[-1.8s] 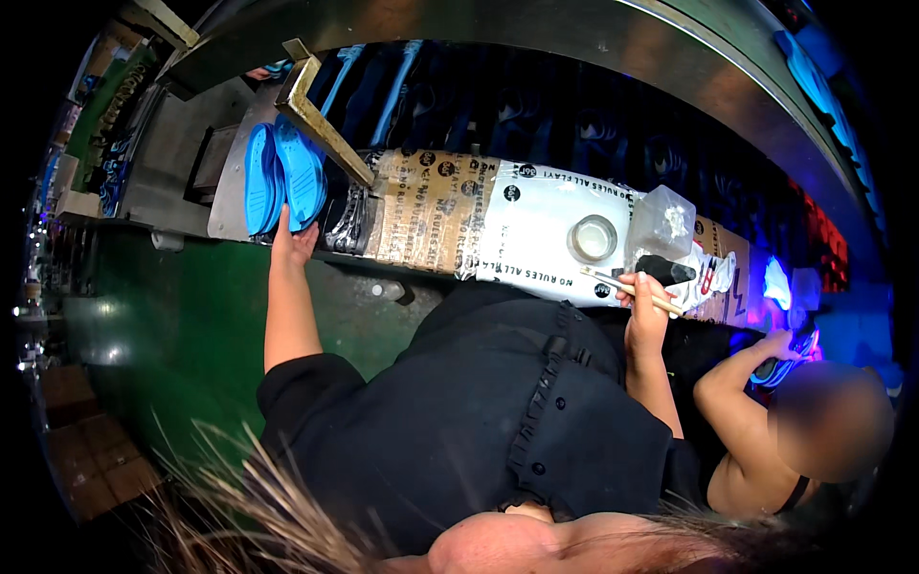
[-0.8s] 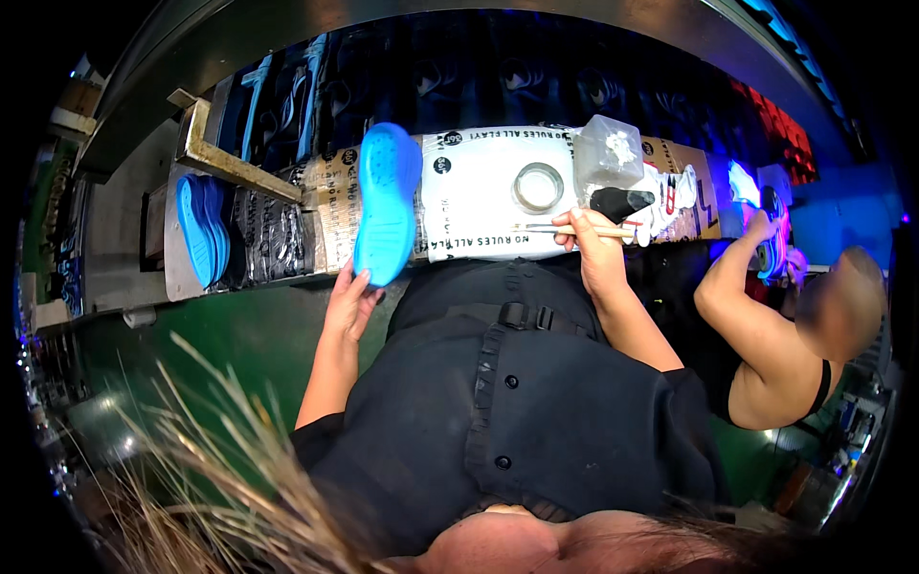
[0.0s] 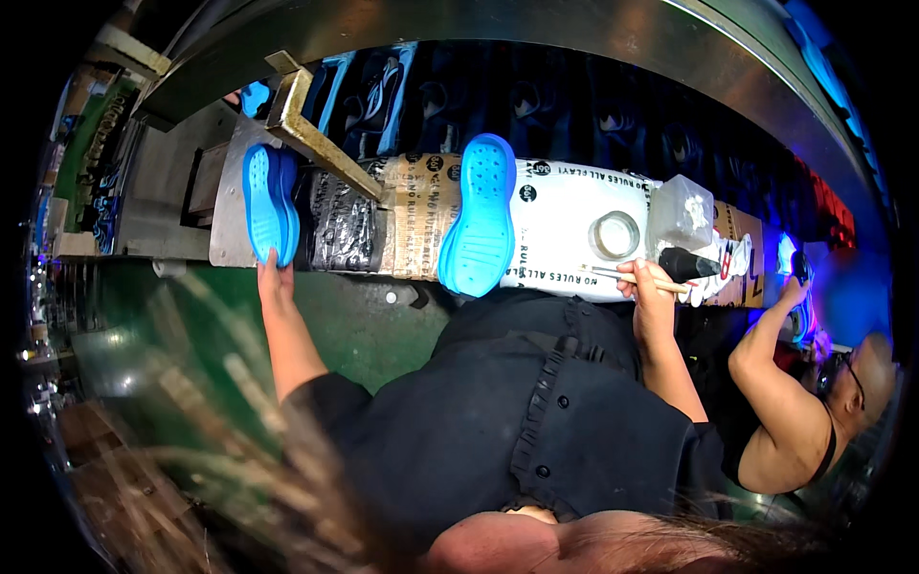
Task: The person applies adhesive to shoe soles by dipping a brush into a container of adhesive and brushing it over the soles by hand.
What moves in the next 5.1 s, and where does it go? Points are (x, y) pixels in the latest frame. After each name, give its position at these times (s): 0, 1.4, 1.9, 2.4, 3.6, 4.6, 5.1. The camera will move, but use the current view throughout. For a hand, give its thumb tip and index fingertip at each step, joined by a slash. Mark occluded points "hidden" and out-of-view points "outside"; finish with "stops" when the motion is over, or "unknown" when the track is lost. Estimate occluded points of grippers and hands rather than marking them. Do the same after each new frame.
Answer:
wooden-handled glue brush: (636, 278) (674, 295) (668, 304) (642, 310) (631, 321) (635, 310) (686, 286)
stacked pair of blue soles: (480, 215) (476, 209) (512, 171) (528, 154) (487, 210) (535, 165) (580, 190)
stacked pair of blue soles: (267, 204) (437, 211) stops
left hand: (271, 248)/(267, 243) (438, 234)/(425, 221) (533, 253)/(515, 217) (551, 260)/(538, 223) (554, 264)/(547, 237) (560, 263)/(548, 227) (565, 273)/(552, 223)
right hand: (640, 263)/(622, 270) (685, 280)/(661, 278) (665, 284)/(647, 282) (630, 302)/(629, 300) (620, 311)/(616, 310) (624, 301)/(623, 302) (676, 283)/(678, 267)

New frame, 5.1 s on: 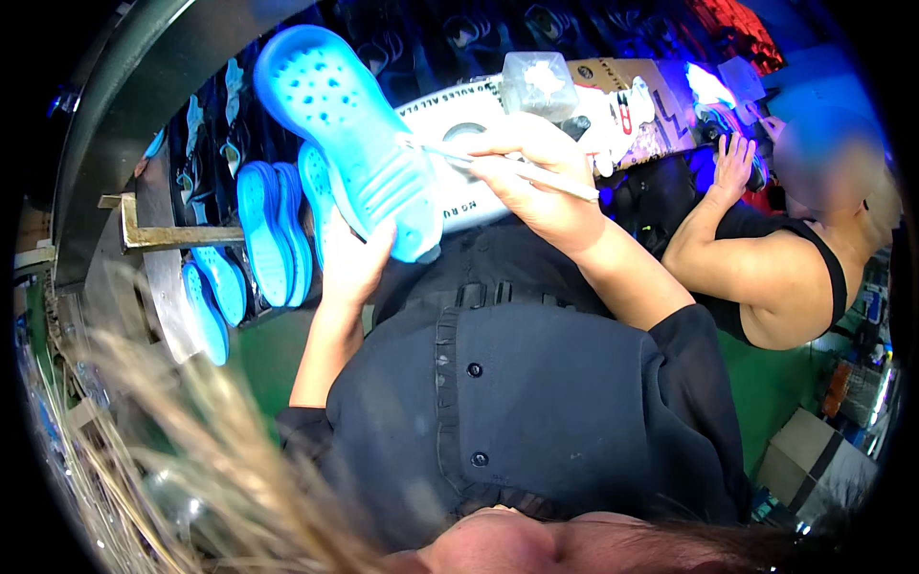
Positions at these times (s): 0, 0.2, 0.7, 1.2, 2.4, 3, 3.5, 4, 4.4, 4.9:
wooden-handled glue brush: (500, 165) (424, 122) (512, 132) (513, 145) (515, 167) (508, 169) (468, 206) (507, 192) (515, 175) (612, 162)
stacked pair of blue soles: (352, 141) (373, 151) (371, 143) (376, 143) (364, 144) (370, 138) (379, 146) (376, 151) (375, 144) (389, 97)
left hand: (391, 223)/(367, 181) (406, 231)/(383, 186) (402, 221)/(383, 177) (412, 225)/(389, 180) (403, 214)/(381, 175) (412, 218)/(386, 178) (417, 219)/(393, 177) (407, 216)/(390, 180) (406, 213)/(389, 174) (423, 202)/(404, 156)
right hand: (482, 169)/(474, 151) (397, 120)/(386, 104) (525, 124)/(492, 124) (531, 127)/(497, 133) (527, 144)/(493, 163) (521, 150)/(493, 154) (464, 219)/(447, 207) (500, 206)/(481, 196) (520, 184)/(496, 173) (642, 158)/(611, 151)

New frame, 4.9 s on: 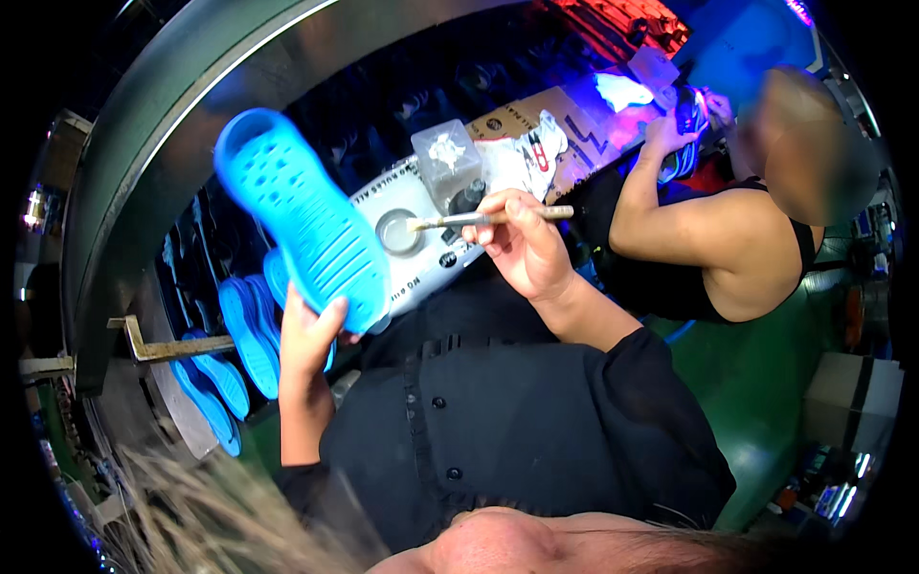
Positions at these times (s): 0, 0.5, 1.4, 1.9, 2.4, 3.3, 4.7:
wooden-handled glue brush: (488, 218) (446, 239) (494, 203) (542, 208) (494, 235) (431, 221) (402, 269)
stacked pair of blue soles: (304, 218) (367, 212) (284, 215) outside hidden hidden hidden
stacked pair of blue soles: (248, 334) (248, 334) (248, 334) (248, 334) (248, 334) (235, 335) (240, 255)
left hand: (347, 298)/(332, 260) (398, 288)/(374, 250) (317, 290)/(305, 254) outside (277, 289)/(267, 276) (246, 385)/(254, 368) (327, 293)/(301, 277)
right hand: (515, 203)/(486, 208) (439, 221)/(429, 239) (513, 179)/(484, 194) (571, 193)/(538, 201) (495, 220)/(477, 231) (418, 217)/(416, 224) (391, 270)/(386, 269)

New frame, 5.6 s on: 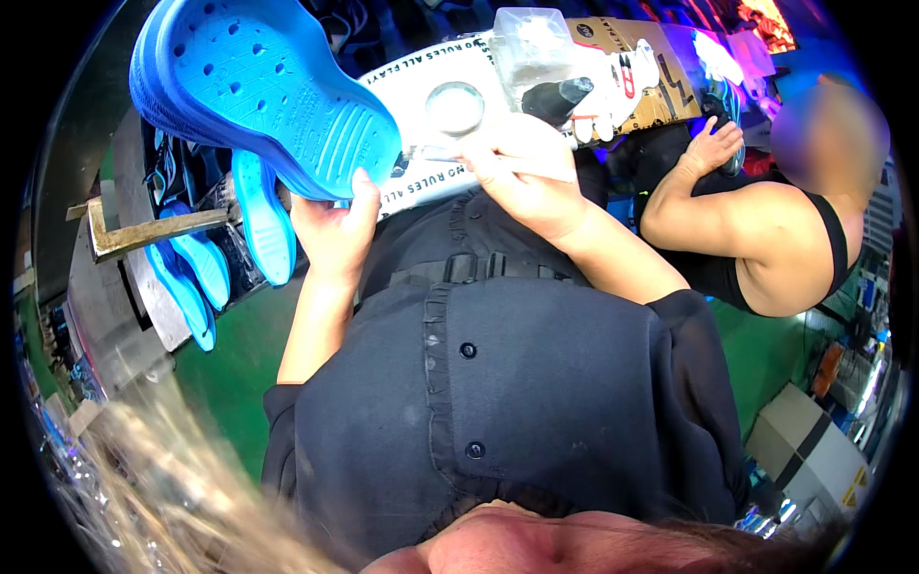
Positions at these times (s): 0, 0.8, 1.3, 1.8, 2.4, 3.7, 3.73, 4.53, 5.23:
wooden-handled glue brush: (488, 159) (485, 166) (508, 162) (579, 152) (566, 143) (524, 144) (524, 148) (481, 176) (475, 186)
stacked pair of blue soles: (263, 98) (243, 116) (243, 123) outside hidden hidden hidden hidden hidden
stacked pair of blue soles: (315, 186) (315, 186) (315, 186) (315, 186) (315, 186) (262, 133) (260, 126) (277, 98) (269, 113)
left hand: (364, 174)/(331, 147) (366, 179)/(343, 162) (364, 177)/(341, 154) (432, 148)/(437, 68) (453, 47)/(456, 27) (341, 181)/(314, 156) (343, 179)/(317, 155) (372, 181)/(348, 158) (376, 180)/(356, 161)
right hand: (466, 157)/(467, 153) (464, 161)/(461, 162) (490, 146)/(485, 154) (557, 130)/(535, 137) (569, 128)/(545, 135) (513, 123)/(492, 138) (507, 129)/(488, 143) (461, 174)/(464, 172) (459, 183)/(461, 181)

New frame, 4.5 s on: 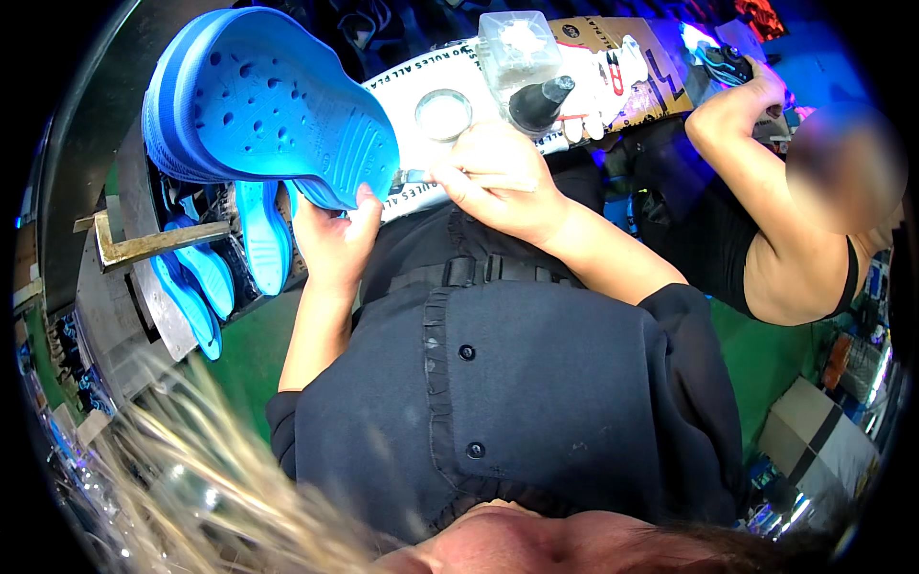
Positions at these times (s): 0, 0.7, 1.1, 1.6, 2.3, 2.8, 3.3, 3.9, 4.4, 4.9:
wooden-handled glue brush: (467, 178) (462, 187) (462, 193) (482, 182) (484, 165) (539, 143) (552, 154) (522, 137) (471, 114) (483, 108)
stacked pair of blue soles: (270, 112) (264, 126) (242, 163) (245, 130) (271, 110) (295, 48) hidden hidden hidden hidden
stacked pair of blue soles: (263, 234) (263, 234) (263, 234) (263, 234) (263, 234) hidden hidden (259, 224) (271, 219) (277, 203)
left hand: (364, 188)/(341, 167) (368, 187)/(348, 169) (362, 186)/(346, 172) (357, 180)/(334, 161) (368, 184)/(339, 160) (336, 184)/(306, 116) unknown
right hand: (447, 176)/(450, 175) (445, 185)/(448, 183) (442, 190)/(445, 191) (456, 177)/(455, 174) (461, 167)/(463, 165) (517, 129)/(509, 142) (543, 139)/(528, 149) (505, 124)/(492, 134) (452, 114)/(458, 115) (464, 107)/(468, 111)

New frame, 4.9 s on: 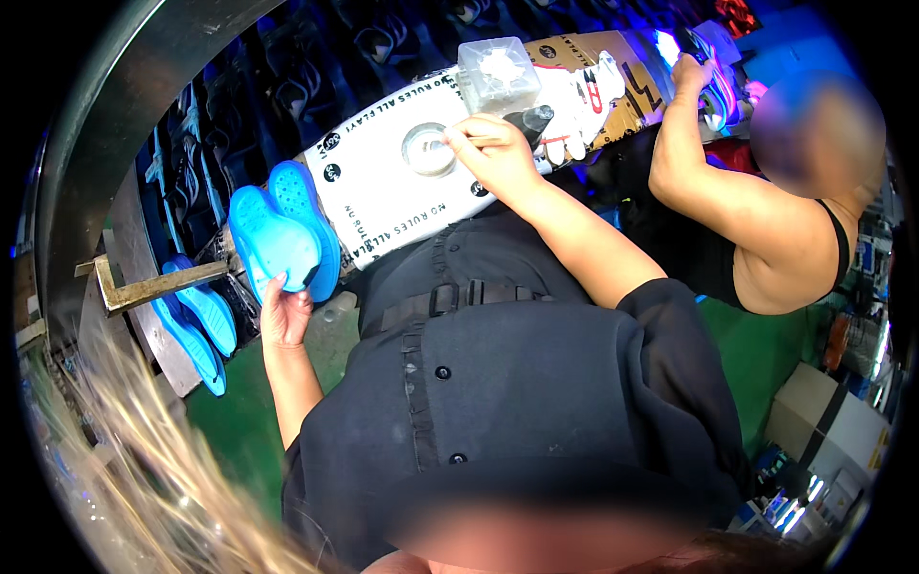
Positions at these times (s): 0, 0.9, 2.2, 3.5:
wooden-handled glue brush: (467, 141) (467, 197) (468, 205) (545, 182)
stacked pair of blue soles: (273, 241) (269, 140) (270, 163) (400, 58)
left hand: (281, 273)/(286, 265) (354, 217)/(314, 193) (360, 229)/(322, 210) (378, 149)/(378, 72)
right hand: (448, 142)/(452, 144) (464, 184)/(456, 190) (449, 207)/(451, 203) (546, 164)/(525, 176)

